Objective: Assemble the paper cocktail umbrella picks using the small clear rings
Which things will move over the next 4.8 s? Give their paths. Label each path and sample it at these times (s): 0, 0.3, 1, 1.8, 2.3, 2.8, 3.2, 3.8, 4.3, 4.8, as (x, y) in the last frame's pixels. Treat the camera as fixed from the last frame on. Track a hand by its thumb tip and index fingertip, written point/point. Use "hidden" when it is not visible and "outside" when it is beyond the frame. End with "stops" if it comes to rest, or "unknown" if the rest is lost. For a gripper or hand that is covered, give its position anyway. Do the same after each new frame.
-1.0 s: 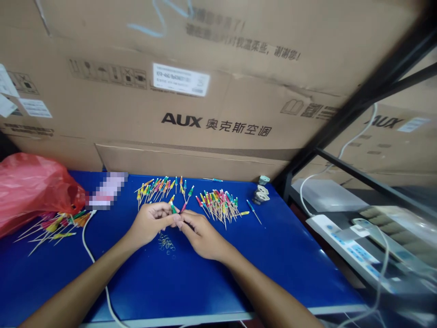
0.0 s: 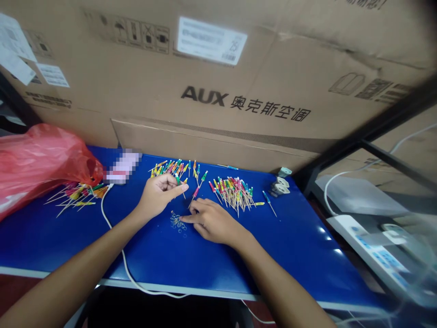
green paper cocktail umbrella: (180, 182) (181, 184) (191, 197) (195, 202) (194, 202) (196, 196) (202, 195) (201, 192) (203, 186) (225, 172)
left hand: (187, 186)/(175, 190) (188, 187)/(176, 191) (196, 204)/(185, 203) (199, 209)/(191, 209) (198, 208)/(190, 209) (194, 203)/(189, 204) (198, 205)/(201, 207) (197, 204)/(196, 203) (196, 201)/(194, 203) (193, 199)/(193, 198)
right hand: (196, 221)/(180, 222) (195, 219)/(186, 221) (205, 196)/(201, 198) (203, 197)/(201, 197) (197, 198)/(197, 197) (194, 197)/(195, 199) (206, 187)/(206, 190) (205, 187)/(202, 190) (199, 193)/(199, 202) (221, 179)/(220, 177)

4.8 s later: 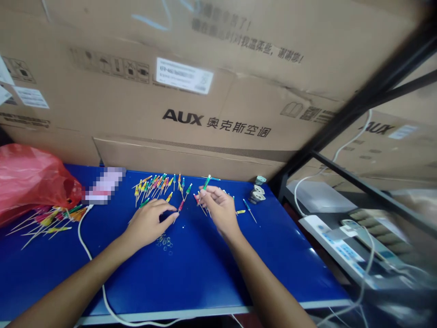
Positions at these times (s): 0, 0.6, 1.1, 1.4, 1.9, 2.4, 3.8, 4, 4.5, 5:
green paper cocktail umbrella: (206, 184) (207, 197) hidden hidden hidden hidden hidden hidden hidden hidden
pink paper cocktail umbrella: (181, 206) (181, 206) (181, 206) (181, 206) (178, 207) (171, 205) (179, 207) (179, 207) (180, 206) (179, 199)
left hand: (177, 213)/(177, 211) (163, 210)/(165, 205) (159, 208)/(166, 202) (159, 206)/(166, 201) (161, 206)/(162, 203) (172, 209)/(169, 213) (181, 216)/(179, 223) (181, 216)/(180, 224) (181, 216)/(182, 223) (177, 209)/(179, 214)
right hand: (202, 191)/(201, 189) (209, 197)/(209, 197) (192, 205)/(188, 203) (185, 213)/(177, 211) (177, 224)/(182, 227) (182, 217)/(185, 221) (185, 213)/(182, 214) (185, 212)/(183, 215) (187, 211)/(186, 215) (191, 210)/(190, 211)

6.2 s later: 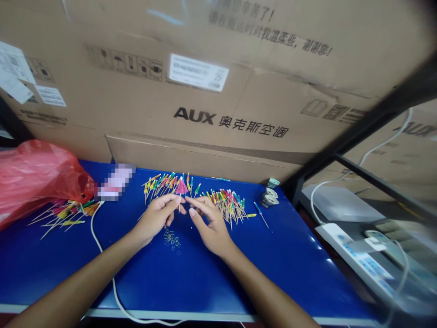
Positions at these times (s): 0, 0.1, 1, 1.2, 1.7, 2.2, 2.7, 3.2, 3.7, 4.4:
pink paper cocktail umbrella: (181, 189) (181, 189) (192, 209) (193, 211) (195, 215) (194, 210) (193, 208) (182, 216) (179, 212) (176, 203)
left hand: (181, 198)/(184, 204) (181, 199)/(185, 203) (190, 214)/(192, 220) (188, 216)/(192, 220) (187, 221)/(195, 224) (191, 217)/(190, 225) (194, 225)/(194, 226) (183, 204)/(185, 202) (180, 200)/(178, 201) (181, 203)/(171, 210)
right hand: (192, 211)/(185, 197) (193, 210)/(187, 195) (191, 211)/(186, 207) (191, 217)/(187, 217) (193, 219)/(190, 225) (194, 215)/(187, 223) (194, 212)/(188, 218) (183, 217)/(180, 225) (181, 220)/(181, 225) (189, 216)/(181, 211)

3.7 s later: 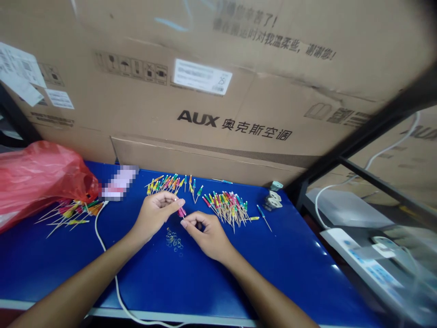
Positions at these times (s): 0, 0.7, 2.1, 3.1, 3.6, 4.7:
pink paper cocktail umbrella: (182, 212) (179, 204) (180, 203) (192, 215) (191, 216) (197, 207)
left hand: (183, 200)/(181, 202) (184, 204)/(174, 210) (186, 208)/(186, 205) (194, 220)/(194, 223) (194, 221)/(191, 226) (194, 218)/(192, 222)
right hand: (184, 221)/(184, 226) (191, 217)/(183, 212) (195, 214)/(192, 214) (202, 212)/(196, 209) (196, 215)/(192, 213) (198, 212)/(193, 210)

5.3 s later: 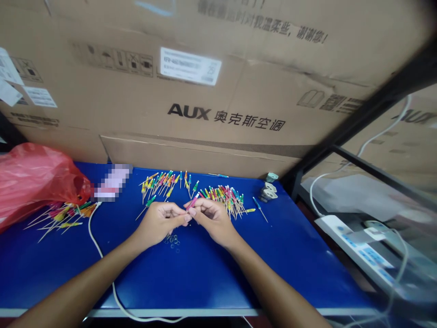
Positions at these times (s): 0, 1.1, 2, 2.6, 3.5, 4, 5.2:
pink paper cocktail umbrella: (191, 204) (212, 188) (214, 192) hidden hidden hidden hidden
yellow paper cocktail umbrella: hidden hidden hidden hidden (166, 186) (186, 202) (187, 202)
left hand: (189, 215)/(186, 219) (185, 215)/(188, 217) (182, 211)/(182, 218) (184, 213)/(183, 221) (176, 195)/(179, 200) (189, 217)/(187, 224) (189, 217)/(187, 222)
right hand: (192, 207)/(188, 207) (210, 190)/(209, 192) (213, 193)/(213, 195) (185, 213)/(187, 198) (181, 223)/(175, 212) (190, 208)/(188, 213) (192, 208)/(191, 214)

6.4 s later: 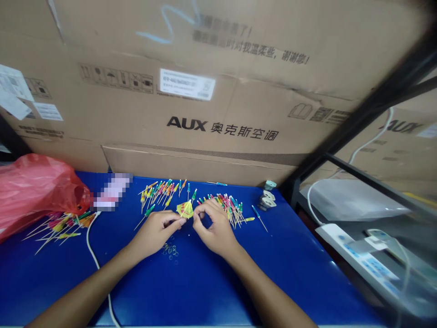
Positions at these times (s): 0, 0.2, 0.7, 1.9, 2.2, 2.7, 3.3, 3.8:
yellow paper cocktail umbrella: (185, 210) (185, 209) (186, 210) (188, 217) (189, 216) (185, 217) (181, 219) (179, 214)
left hand: (184, 219)/(183, 228) (183, 218)/(180, 227) (184, 220)/(184, 229) (185, 225)/(184, 236) (184, 225)/(184, 235) (187, 225)/(190, 234) (177, 210)/(180, 207) (182, 219)/(181, 219)
right hand: (196, 214)/(196, 219) (196, 213)/(195, 218) (194, 213)/(193, 217) (188, 222)/(183, 221) (189, 221)/(184, 219) (187, 220)/(180, 226) (181, 221)/(182, 228) (180, 226)/(178, 233)

